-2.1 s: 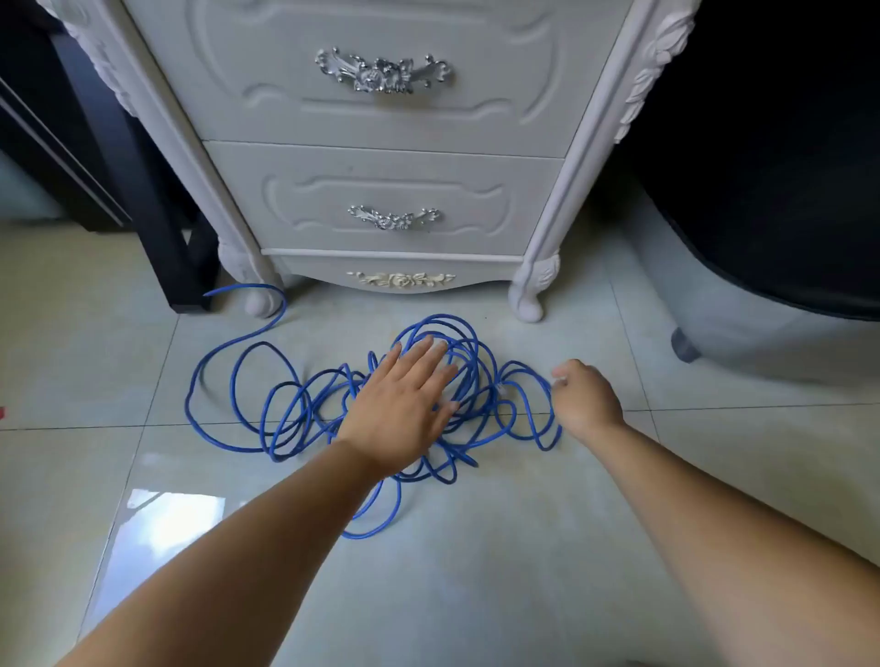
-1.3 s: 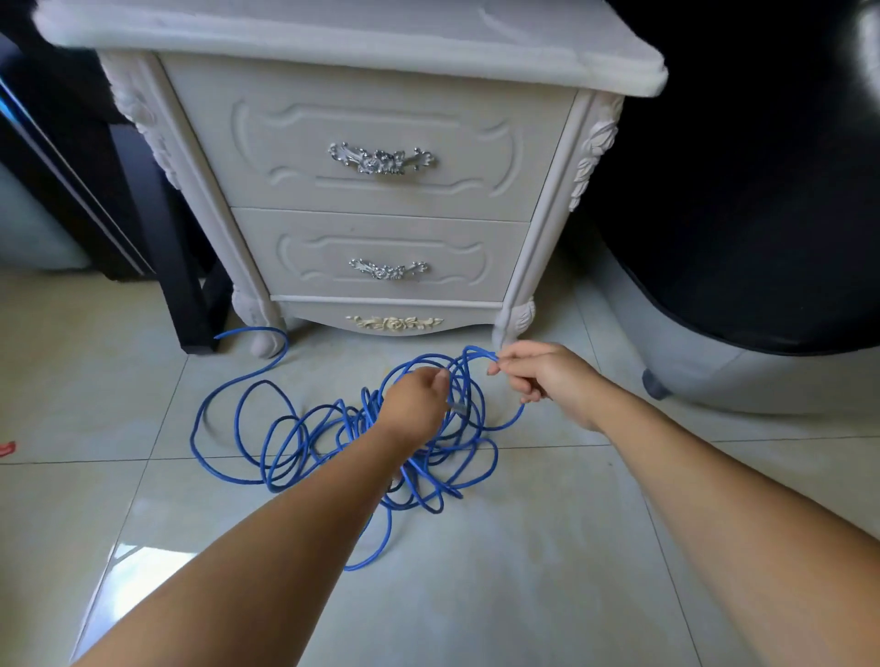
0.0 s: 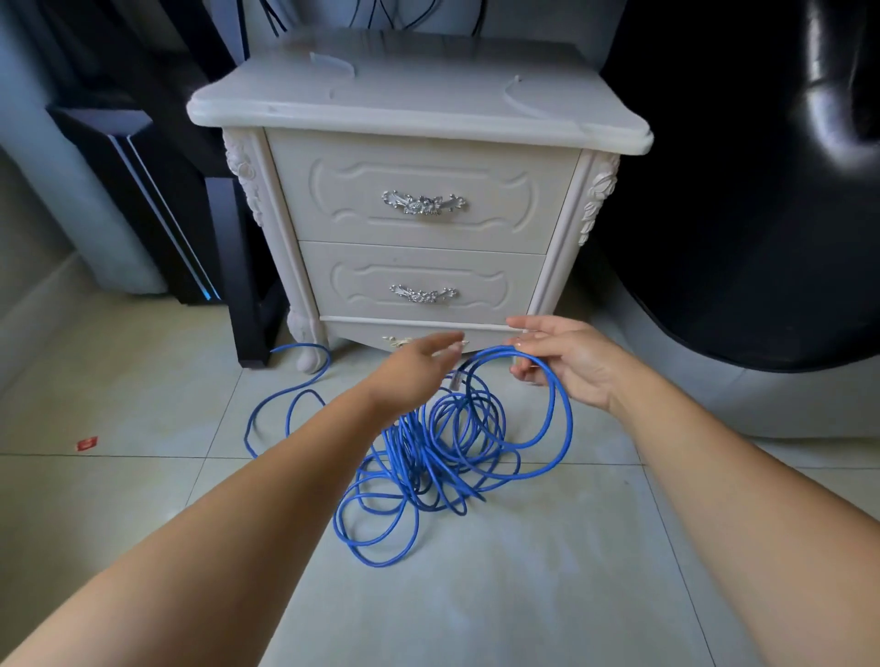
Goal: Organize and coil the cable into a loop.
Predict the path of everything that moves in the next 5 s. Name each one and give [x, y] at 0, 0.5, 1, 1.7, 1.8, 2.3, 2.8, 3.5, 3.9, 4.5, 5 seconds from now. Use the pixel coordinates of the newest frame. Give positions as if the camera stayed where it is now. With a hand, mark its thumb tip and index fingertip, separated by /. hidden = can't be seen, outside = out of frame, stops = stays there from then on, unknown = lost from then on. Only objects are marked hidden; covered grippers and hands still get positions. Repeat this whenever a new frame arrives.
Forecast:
long blue cable: [429, 447] [441, 483] [443, 498] [409, 507] [413, 508] [406, 519] [401, 506] stops
left hand: [464, 345]/[469, 337] [454, 288]/[496, 307] [426, 297]/[471, 286] [389, 300]/[433, 283] [401, 295]/[441, 280] [425, 251]/[431, 294] [357, 250]/[374, 278] [389, 271]/[404, 284] [443, 263]/[456, 308] [413, 273]/[404, 299] [390, 269]/[398, 286]
right hand: [514, 352]/[504, 329] [539, 322]/[523, 328] [563, 278]/[517, 295] [520, 283]/[477, 280] [523, 275]/[486, 294] [487, 265]/[472, 283] [443, 358]/[450, 320] [525, 263]/[527, 262] [483, 283]/[467, 218] [443, 304]/[434, 284] [493, 273]/[480, 317]

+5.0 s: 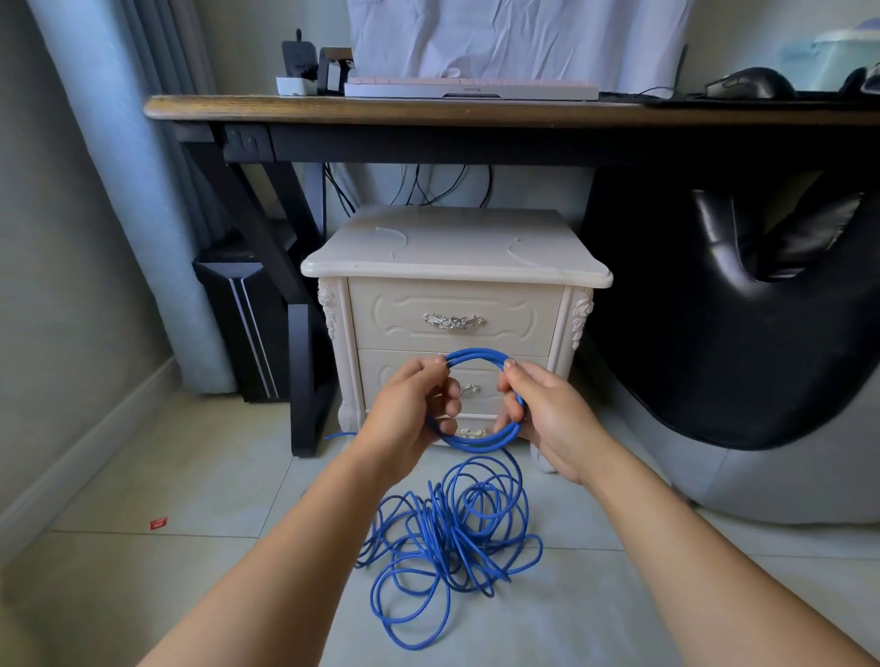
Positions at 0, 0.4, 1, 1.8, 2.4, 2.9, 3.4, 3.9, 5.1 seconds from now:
long blue cable: [451, 516] [452, 520] [448, 517] [444, 522] [444, 523] [441, 530] stops
left hand: [442, 364]/[448, 374] [472, 368]/[467, 404] [413, 328]/[421, 359] [451, 348]/[470, 387] [429, 329]/[430, 364] [435, 342]/[445, 366] [475, 353]/[463, 393] [458, 333]/[450, 377] [477, 432]/[489, 412]
right hand: [504, 366]/[497, 393] [477, 386]/[482, 412] [477, 390]/[469, 394] [488, 369]/[495, 396] [482, 400]/[482, 404] [509, 347]/[505, 365] [484, 386]/[475, 374] [504, 379]/[500, 377] [559, 330]/[549, 342]

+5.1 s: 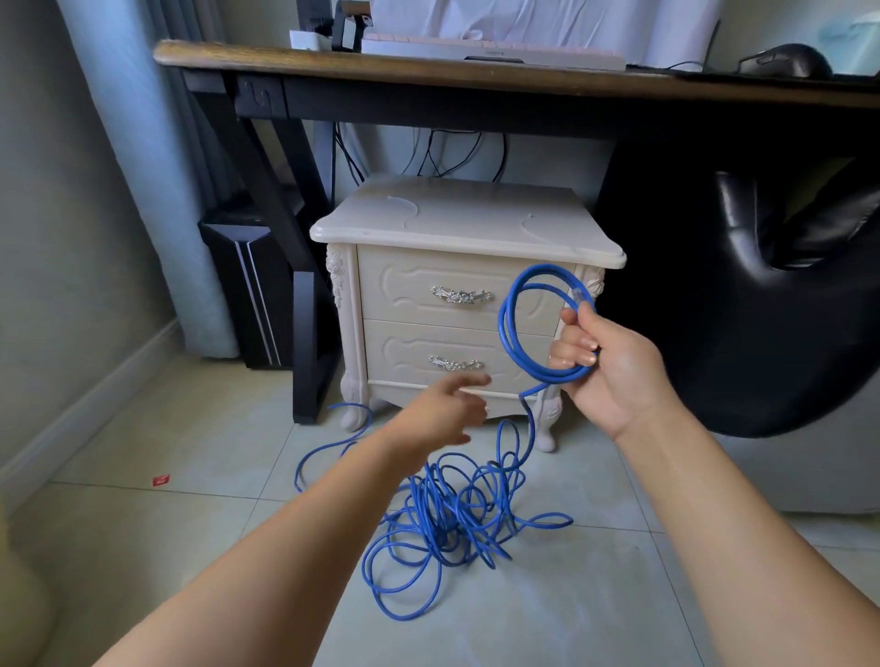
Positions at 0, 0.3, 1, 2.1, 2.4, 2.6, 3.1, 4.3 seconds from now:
long blue cable: [451, 495] [470, 503] [444, 495] [446, 528] [448, 531] [448, 527] [442, 529] [439, 527]
left hand: [483, 403]/[496, 384] [522, 464]/[517, 448] [515, 374]/[516, 371] [468, 356]/[478, 349] [528, 340]/[519, 383] [528, 339]/[498, 380] [469, 309]/[473, 359] [429, 301]/[441, 342]
right hand: [574, 304]/[564, 315] [597, 292]/[592, 299] [623, 298]/[615, 312] [593, 309]/[593, 326] [497, 368]/[501, 382] [492, 379]/[489, 380] [518, 402]/[509, 401] [495, 355]/[466, 357]

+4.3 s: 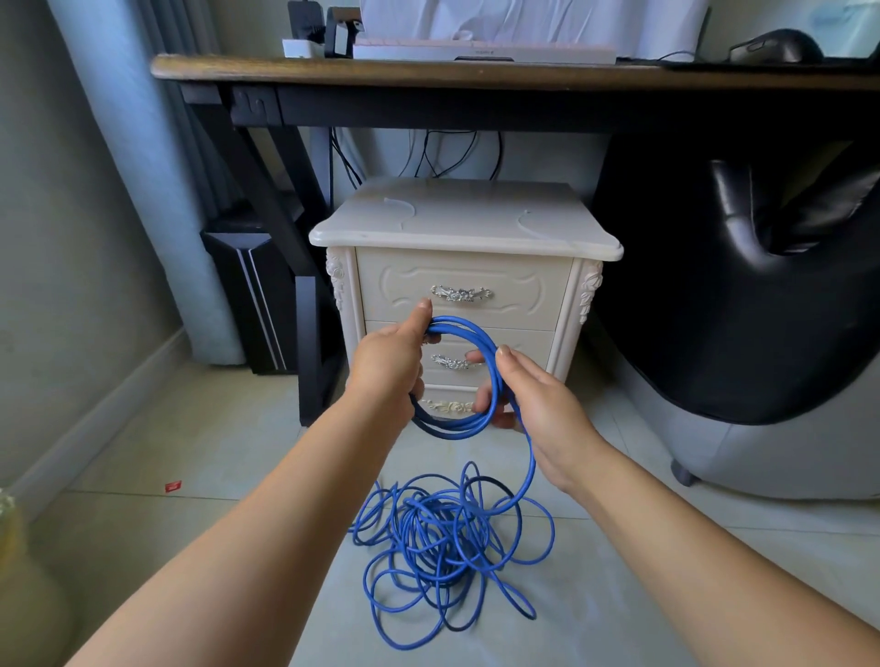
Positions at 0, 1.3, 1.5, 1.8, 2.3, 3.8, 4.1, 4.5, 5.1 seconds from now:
left hand: [426, 299]/[439, 339] [471, 316]/[444, 342] [442, 307]/[427, 331] [474, 325]/[476, 344] [509, 318]/[496, 371] [465, 301]/[447, 343] [437, 289]/[428, 334] [437, 300]/[433, 345] [493, 349]/[480, 395]
right hand: [492, 349]/[464, 353] [507, 325]/[504, 334] [502, 339]/[493, 350] [532, 321]/[519, 340] [503, 333]/[502, 347] [520, 314]/[500, 394] [474, 373]/[477, 376] [501, 350]/[494, 354] [488, 380]/[463, 320]

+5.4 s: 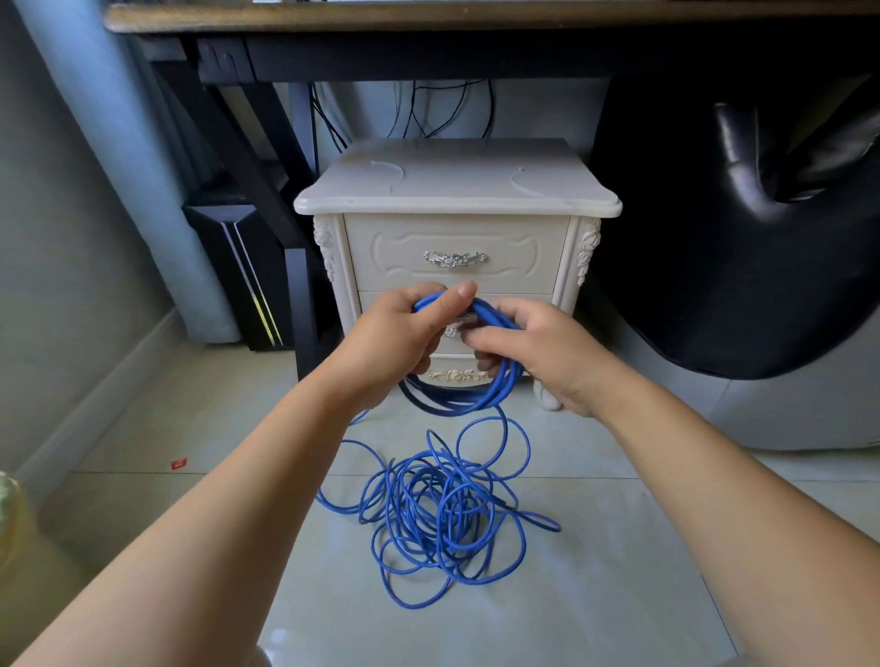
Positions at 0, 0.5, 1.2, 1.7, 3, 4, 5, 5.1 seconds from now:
long blue cable: [443, 490] [444, 494] [474, 489] [480, 464] [484, 432] [502, 391] [480, 429] [480, 436]
left hand: [463, 284]/[448, 321] [435, 261]/[438, 305] [471, 431]/[458, 437] [492, 484]/[494, 490] [481, 391]/[480, 394] [473, 356]/[496, 340] [530, 361]/[529, 354] [521, 356]/[509, 368]
right hand: [464, 349]/[462, 333] [482, 302]/[482, 322] [534, 302]/[562, 324] [567, 293]/[602, 318] [564, 335]/[560, 343] [600, 287]/[613, 303] [511, 361]/[507, 367] [513, 367]/[516, 367]

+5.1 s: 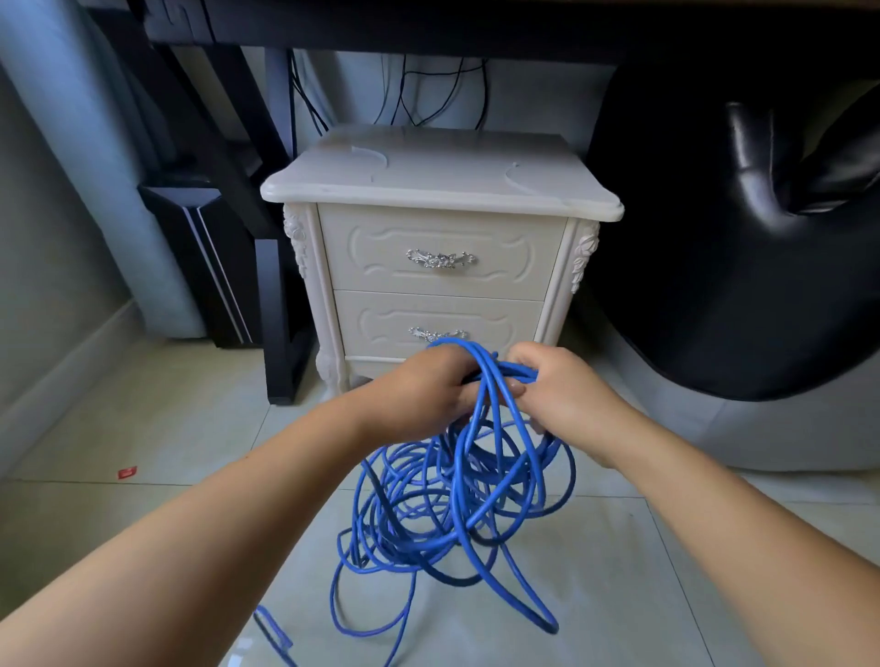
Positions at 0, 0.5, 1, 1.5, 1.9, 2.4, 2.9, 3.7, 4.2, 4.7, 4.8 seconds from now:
long blue cable: [461, 470] [458, 467] [482, 469] [485, 486] [486, 487] [479, 487] [480, 495] [471, 499] stops
left hand: [512, 379]/[497, 391] [481, 349]/[452, 359] [438, 264]/[425, 292] [400, 245]/[424, 288] [455, 286]/[460, 319] [410, 260]/[404, 314] [398, 264]/[411, 320] [509, 319]/[481, 359] [458, 292]/[438, 328] [379, 262]/[387, 297] [378, 271]/[393, 307]
right hand: [502, 390]/[505, 390] [506, 362]/[499, 367] [472, 309]/[456, 308] [501, 287]/[485, 273] [479, 303]/[472, 290] [488, 298]/[453, 350] [509, 303]/[485, 315] [482, 351]/[483, 325] [468, 373]/[470, 362] [463, 319]/[461, 309] [472, 312]/[459, 308]

